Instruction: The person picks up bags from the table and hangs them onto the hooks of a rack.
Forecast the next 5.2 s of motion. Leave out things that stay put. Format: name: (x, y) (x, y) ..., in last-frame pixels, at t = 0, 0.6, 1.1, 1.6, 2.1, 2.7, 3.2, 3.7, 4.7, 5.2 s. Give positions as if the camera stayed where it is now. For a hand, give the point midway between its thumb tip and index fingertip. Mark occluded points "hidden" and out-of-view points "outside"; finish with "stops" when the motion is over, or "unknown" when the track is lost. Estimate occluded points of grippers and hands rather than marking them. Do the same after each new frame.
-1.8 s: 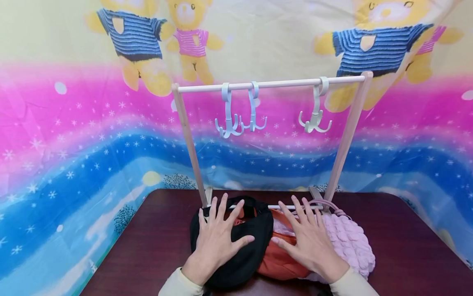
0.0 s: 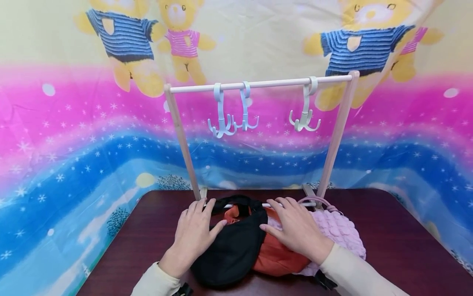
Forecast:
left hand: (222, 211) (215, 211) (211, 210) (206, 207) (204, 208) (203, 208) (201, 210) (200, 214) stops
right hand: (267, 214) (265, 213) (261, 209) (258, 207) (255, 204) (253, 205) (253, 206) (253, 205) (254, 205) (256, 206)

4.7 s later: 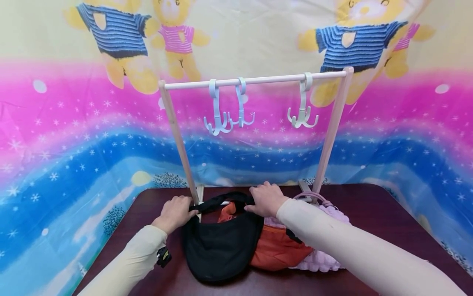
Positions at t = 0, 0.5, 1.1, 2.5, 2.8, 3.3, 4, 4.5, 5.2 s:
right hand: (250, 201) (253, 203) (252, 205) (253, 210) (252, 208) (252, 211) (251, 210) (252, 213) (251, 208)

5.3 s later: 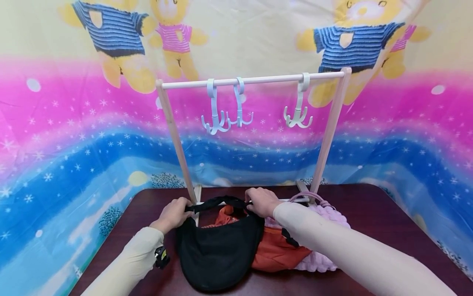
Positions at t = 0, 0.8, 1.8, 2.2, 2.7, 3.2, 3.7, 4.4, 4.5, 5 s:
left hand: (195, 212) (192, 210) (189, 209) (189, 208) (189, 207) (189, 207) (188, 206) (188, 205) stops

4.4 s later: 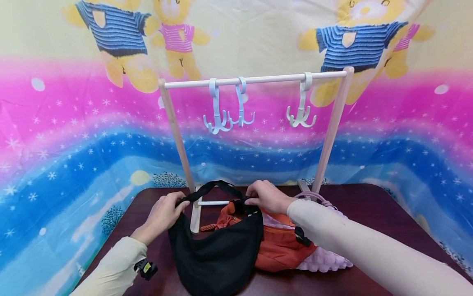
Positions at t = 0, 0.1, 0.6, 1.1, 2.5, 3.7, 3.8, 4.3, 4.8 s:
black crescent shoulder bag: (217, 257) (216, 256) (215, 256) (215, 256) (211, 249) (208, 243) (209, 243) (210, 241) (210, 237)
left hand: (189, 204) (189, 203) (189, 201) (190, 201) (183, 191) (179, 185) (178, 185) (179, 183) (179, 181)
right hand: (247, 203) (246, 203) (247, 200) (248, 200) (243, 197) (242, 191) (242, 191) (244, 188) (243, 184)

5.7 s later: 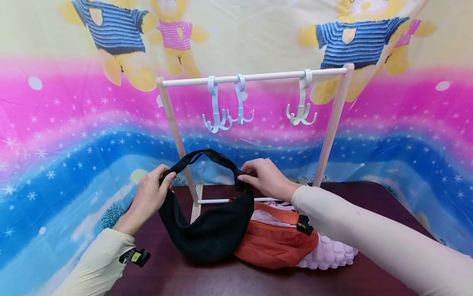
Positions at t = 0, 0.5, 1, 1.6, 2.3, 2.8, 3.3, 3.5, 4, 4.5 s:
black crescent shoulder bag: (208, 232) (207, 229) (208, 228) (206, 226) (204, 220) (203, 213) (202, 212) (201, 209) (203, 206) (206, 203)
left hand: (176, 175) (174, 173) (174, 173) (173, 171) (170, 167) (168, 164) (166, 160) (164, 157) (165, 152) (170, 148)
right hand: (240, 178) (240, 175) (240, 173) (239, 171) (237, 168) (236, 164) (237, 162) (236, 160) (239, 153) (242, 146)

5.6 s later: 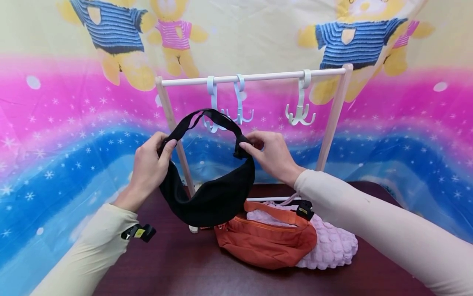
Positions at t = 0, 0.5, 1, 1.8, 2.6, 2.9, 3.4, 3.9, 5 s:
black crescent shoulder bag: (208, 199) (209, 197) (210, 197) (209, 199) (209, 205) (209, 206) (209, 208) stops
left hand: (175, 142) (179, 140) (180, 139) (182, 140) (183, 146) (183, 147) (185, 150) (186, 151) (187, 156)
right hand: (243, 143) (242, 143) (242, 144) (241, 148) (240, 153) (240, 155) (239, 158) (238, 160) (239, 165)

